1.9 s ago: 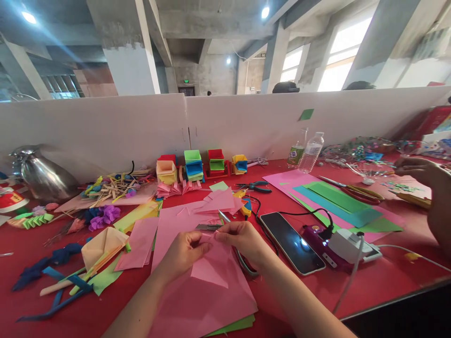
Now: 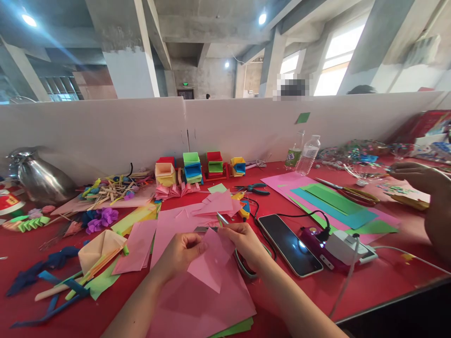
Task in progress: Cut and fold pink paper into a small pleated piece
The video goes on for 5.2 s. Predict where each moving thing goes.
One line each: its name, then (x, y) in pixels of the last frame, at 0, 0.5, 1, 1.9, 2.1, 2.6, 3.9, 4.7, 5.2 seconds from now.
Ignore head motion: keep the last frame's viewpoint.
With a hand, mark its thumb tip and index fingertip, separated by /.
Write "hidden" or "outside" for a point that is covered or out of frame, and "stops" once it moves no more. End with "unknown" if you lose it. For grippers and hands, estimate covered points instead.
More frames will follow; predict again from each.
small folded pink paper: (211, 258) (207, 260) (204, 254) (205, 221) (195, 226) (191, 224) (201, 224) (197, 233) (198, 231)
left hand: (209, 243)/(200, 255) (210, 245)/(204, 252) (206, 240)/(201, 247) (213, 242)/(215, 234) (198, 228)/(199, 239) (197, 227)/(192, 237) (208, 229)/(207, 227) (195, 229)/(198, 230) (192, 223)/(195, 220)
right hand: (217, 226)/(224, 244) (210, 244)/(220, 252) (216, 239)/(225, 247) (213, 224)/(215, 228) (198, 236)/(201, 241) (194, 243)/(199, 252) (212, 226)/(215, 228) (214, 225)/(214, 223) (209, 233)/(205, 218)

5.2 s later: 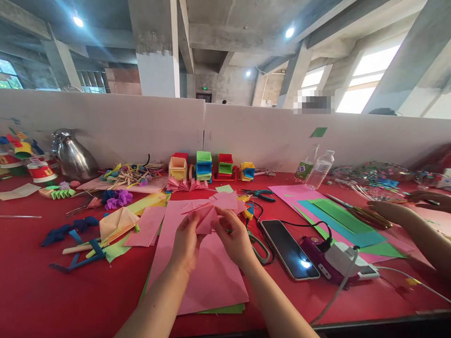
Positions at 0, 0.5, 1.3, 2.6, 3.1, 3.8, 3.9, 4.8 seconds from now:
small folded pink paper: (205, 219) (204, 220) (205, 223) (209, 221) (213, 227) stops
left hand: (201, 211)/(203, 209) (199, 214)/(199, 210) (206, 213)/(207, 214) (211, 219)/(211, 219) (206, 222)/(215, 218) (199, 210)/(209, 212) (200, 211)/(211, 213) (203, 214)/(210, 213)
right hand: (215, 222)/(213, 209) (215, 224)/(208, 212) (216, 229)/(219, 227) (220, 225)/(222, 216) (226, 232)/(211, 219) (215, 234)/(205, 221) (213, 236)/(204, 220) (223, 228)/(212, 220)

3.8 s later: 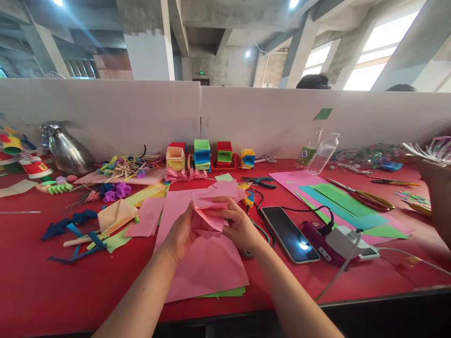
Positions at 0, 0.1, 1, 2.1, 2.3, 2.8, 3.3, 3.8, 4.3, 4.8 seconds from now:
small folded pink paper: (210, 214) (211, 214) (209, 216) (215, 212) (204, 203) (202, 202) (213, 205) (211, 209) (212, 212) (218, 207)
left hand: (197, 199)/(209, 201) (199, 200)/(210, 202) (201, 202)/(210, 201) (202, 202)/(212, 204) (193, 197)/(201, 198) (191, 196)/(199, 200) (200, 202)/(203, 198) (199, 203)/(200, 216) (207, 208)/(206, 212) (198, 202)/(201, 202)
right hand: (214, 222)/(204, 210) (213, 224)/(202, 208) (222, 216)/(211, 209) (213, 224)/(206, 213) (217, 215)/(209, 210) (216, 213)/(209, 212) (221, 208)/(225, 203) (227, 211)/(220, 211) (226, 213)/(217, 209) (223, 204)/(225, 206)

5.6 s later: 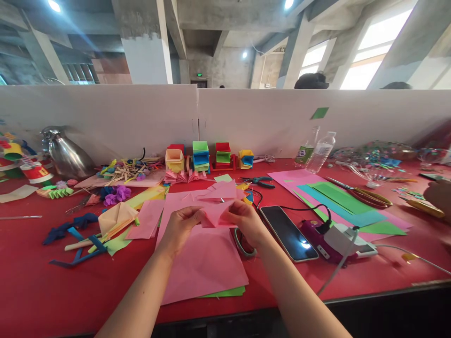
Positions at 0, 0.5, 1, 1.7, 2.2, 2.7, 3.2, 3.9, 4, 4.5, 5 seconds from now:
small folded pink paper: (214, 213) (227, 221) (227, 221) (214, 213) (206, 209) (208, 210) (205, 209) (209, 207) (209, 207) (209, 214) (203, 209)
left hand: (205, 210)/(207, 207) (214, 216)/(219, 213) (216, 219)/(221, 215) (205, 210)/(209, 212) (198, 204)/(202, 210) (208, 214)/(207, 201) (201, 206)/(201, 215) (201, 208)/(200, 219) (201, 208)/(201, 218) (207, 214)/(208, 220) (197, 205)/(206, 208)
right hand: (220, 214)/(224, 211) (219, 218)/(218, 205) (217, 219)/(216, 207) (218, 215)/(218, 208) (213, 217)/(212, 206) (213, 221)/(213, 203) (212, 221)/(211, 207) (216, 213)/(218, 214) (218, 212)/(218, 208) (217, 216)/(217, 217) (211, 219)/(210, 214)

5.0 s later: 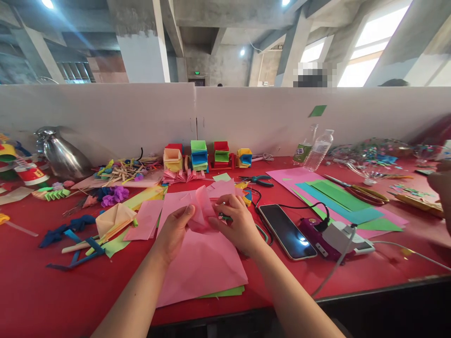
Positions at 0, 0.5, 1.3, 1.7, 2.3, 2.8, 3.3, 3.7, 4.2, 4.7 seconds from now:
small folded pink paper: (202, 209) (203, 209) (209, 217) (209, 213) (211, 212) (211, 208) (211, 214) (211, 211) stops
left hand: (196, 205)/(204, 208) (193, 203)/(201, 208) (200, 212)/(201, 212) (202, 213)/(203, 214) (199, 209)/(199, 211) (199, 206)/(198, 207) (201, 209)/(202, 210) (199, 206)/(201, 212) (205, 213)/(204, 204) (203, 213)/(204, 202)
right hand: (210, 218)/(209, 214) (214, 218)/(215, 218) (215, 217)/(219, 218) (215, 215)/(214, 215) (218, 209)/(220, 212) (220, 207)/(220, 212) (220, 209)/(216, 211) (221, 207)/(220, 211) (221, 206)/(226, 204) (214, 208)/(215, 224)

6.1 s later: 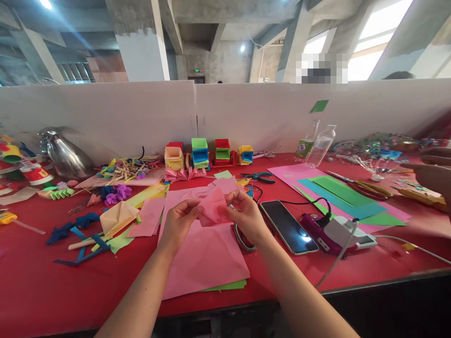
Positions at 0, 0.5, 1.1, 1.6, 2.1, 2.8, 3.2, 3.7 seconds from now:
small folded pink paper: (213, 207) (208, 208) (205, 207) (209, 207) (212, 210) (213, 211) (210, 216) (209, 217)
left hand: (203, 206)/(203, 203) (200, 204)/(200, 213) (198, 202)/(198, 198) (203, 206)/(208, 203) (209, 217)/(213, 210) (213, 219)/(215, 207) (209, 213)/(209, 203) (209, 214)/(209, 213)
right hand: (219, 208)/(228, 204) (217, 212)/(221, 205) (215, 212)/(215, 210) (220, 211)/(216, 210) (217, 209)/(214, 200) (218, 207)/(220, 209) (218, 208)/(222, 212) (215, 213)/(220, 216)

